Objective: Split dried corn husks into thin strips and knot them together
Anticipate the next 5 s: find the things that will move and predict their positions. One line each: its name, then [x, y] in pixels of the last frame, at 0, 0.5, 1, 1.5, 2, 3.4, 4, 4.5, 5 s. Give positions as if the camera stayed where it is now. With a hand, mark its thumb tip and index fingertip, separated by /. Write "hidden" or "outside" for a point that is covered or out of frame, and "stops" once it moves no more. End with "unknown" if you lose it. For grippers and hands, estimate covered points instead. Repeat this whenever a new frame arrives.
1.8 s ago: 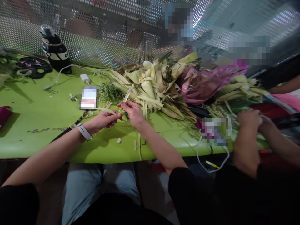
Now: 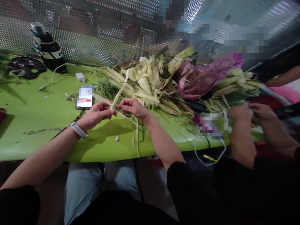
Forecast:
knotted corn husk strips: [113, 107] [118, 112] [119, 121] [121, 123] [120, 107] [119, 106] [114, 108] [114, 111] [115, 118]
left hand: [116, 112]/[115, 107] [120, 117]/[120, 114] [124, 124]/[121, 126] [123, 128]/[123, 129] [118, 110]/[116, 110] [113, 109]/[110, 111] [112, 105]/[110, 105] [113, 107]/[115, 105] [118, 122]/[121, 119]
right hand: [118, 108]/[120, 109] [119, 100]/[123, 111] [117, 103]/[114, 106] [111, 109]/[113, 110] [124, 93]/[123, 99] [122, 103]/[119, 104] [116, 108]/[115, 107] [118, 110]/[118, 109] [117, 113]/[115, 108]

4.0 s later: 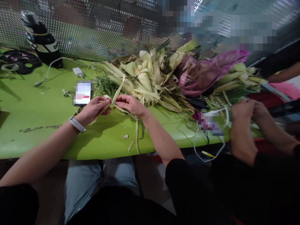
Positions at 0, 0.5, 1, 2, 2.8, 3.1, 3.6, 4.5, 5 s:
knotted corn husk strips: [112, 104] [113, 107] [114, 115] [111, 101] [115, 108] [117, 113] [110, 104] [107, 102] [107, 102]
left hand: [111, 101]/[109, 102] [112, 104]/[113, 102] [116, 119]/[120, 115] [112, 101]/[112, 101] [117, 111]/[117, 111] [119, 116]/[118, 119] [113, 102]/[114, 104] [110, 101]/[109, 96] [109, 100]/[107, 98]
right hand: [114, 104]/[114, 104] [117, 106]/[117, 106] [116, 110]/[114, 105] [117, 100]/[119, 102] [117, 97]/[113, 102] [113, 100]/[112, 102] [123, 90]/[119, 100] [117, 95]/[115, 103] [112, 109]/[116, 110]

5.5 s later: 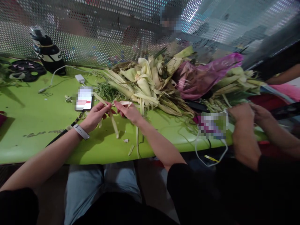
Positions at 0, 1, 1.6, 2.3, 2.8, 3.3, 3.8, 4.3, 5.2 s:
knotted corn husk strips: [110, 109] [116, 117] [110, 106] [111, 107] [116, 110] [116, 116] [117, 111] [113, 107] [118, 102]
left hand: [111, 106]/[112, 107] [119, 118]/[116, 125] [109, 104]/[110, 106] [112, 107]/[111, 106] [114, 113]/[118, 109] [120, 119]/[123, 118] [118, 114]/[121, 111] [114, 107]/[115, 110] [83, 84]/[85, 87]
right hand: [115, 102]/[119, 113] [113, 106]/[112, 109] [121, 105]/[119, 112] [114, 114]/[114, 115] [114, 106]/[116, 107] [112, 106]/[118, 116] [115, 103]/[116, 110] [116, 109]/[115, 112] [121, 104]/[119, 104]

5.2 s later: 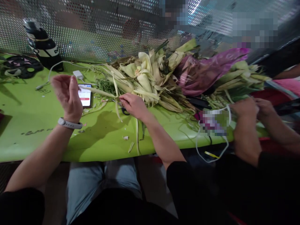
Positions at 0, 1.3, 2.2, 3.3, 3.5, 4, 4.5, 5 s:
knotted corn husk strips: [117, 98] [113, 107] [113, 109] [109, 103] [108, 103] [105, 102] [112, 110] [112, 106]
left hand: [79, 80]/[82, 83] [113, 106]/[114, 110] [116, 113]/[113, 115] [109, 101]/[110, 104] [109, 101]/[108, 104] [106, 99]/[106, 100] [115, 110]/[116, 111] [111, 104]/[115, 106]
right hand: [120, 100]/[118, 100] [117, 106]/[117, 109] [117, 107]/[119, 108] [113, 106]/[117, 108] [111, 109]/[114, 112] [110, 107]/[114, 111] [114, 98]/[114, 100] [118, 95]/[116, 96]

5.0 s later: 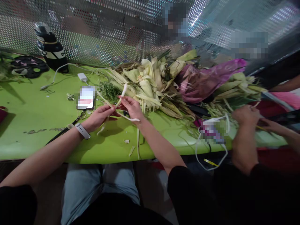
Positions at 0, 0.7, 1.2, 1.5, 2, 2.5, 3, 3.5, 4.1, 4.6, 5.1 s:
knotted corn husk strips: [115, 108] [109, 107] [115, 106] [119, 104] [109, 102] [110, 105] [112, 106] [110, 104] [114, 107] stops
left hand: [115, 107]/[118, 109] [111, 102]/[112, 104] [117, 109]/[117, 112] [114, 105]/[115, 109] [112, 104]/[110, 96] [112, 106]/[112, 102] [110, 108]/[115, 105] [114, 106]/[113, 103] [114, 113]/[115, 112] [116, 111]/[115, 104] [114, 109]/[112, 105]
right hand: [122, 98]/[120, 99] [109, 116]/[111, 119] [124, 100]/[125, 105] [123, 103]/[124, 107] [113, 113]/[112, 113] [113, 113]/[111, 112] [116, 105]/[120, 108] [114, 104]/[118, 100] [116, 105]/[117, 107] [116, 103]/[119, 106] [115, 104]/[120, 97]

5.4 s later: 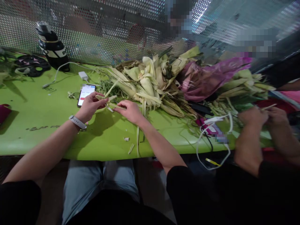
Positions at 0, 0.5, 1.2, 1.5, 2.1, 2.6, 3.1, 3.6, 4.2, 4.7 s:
knotted corn husk strips: [107, 101] [110, 105] [109, 101] [112, 102] [112, 104] [114, 106] [112, 104] [115, 105] [120, 114] [121, 120]
left hand: [108, 100]/[104, 97] [110, 105]/[112, 109] [109, 100]/[102, 97] [111, 103]/[103, 101] [113, 108]/[107, 104] [113, 110]/[108, 107] [115, 109]/[108, 105] [116, 113]/[112, 111] [118, 117]/[118, 116] [118, 126]/[121, 126]
right hand: [112, 109]/[116, 107] [114, 106]/[117, 108] [118, 102]/[120, 98] [117, 106]/[115, 102] [113, 108]/[114, 101] [114, 110]/[113, 99] [114, 108]/[114, 96] [117, 107]/[116, 97] [117, 109]/[121, 112] [118, 103]/[120, 106]

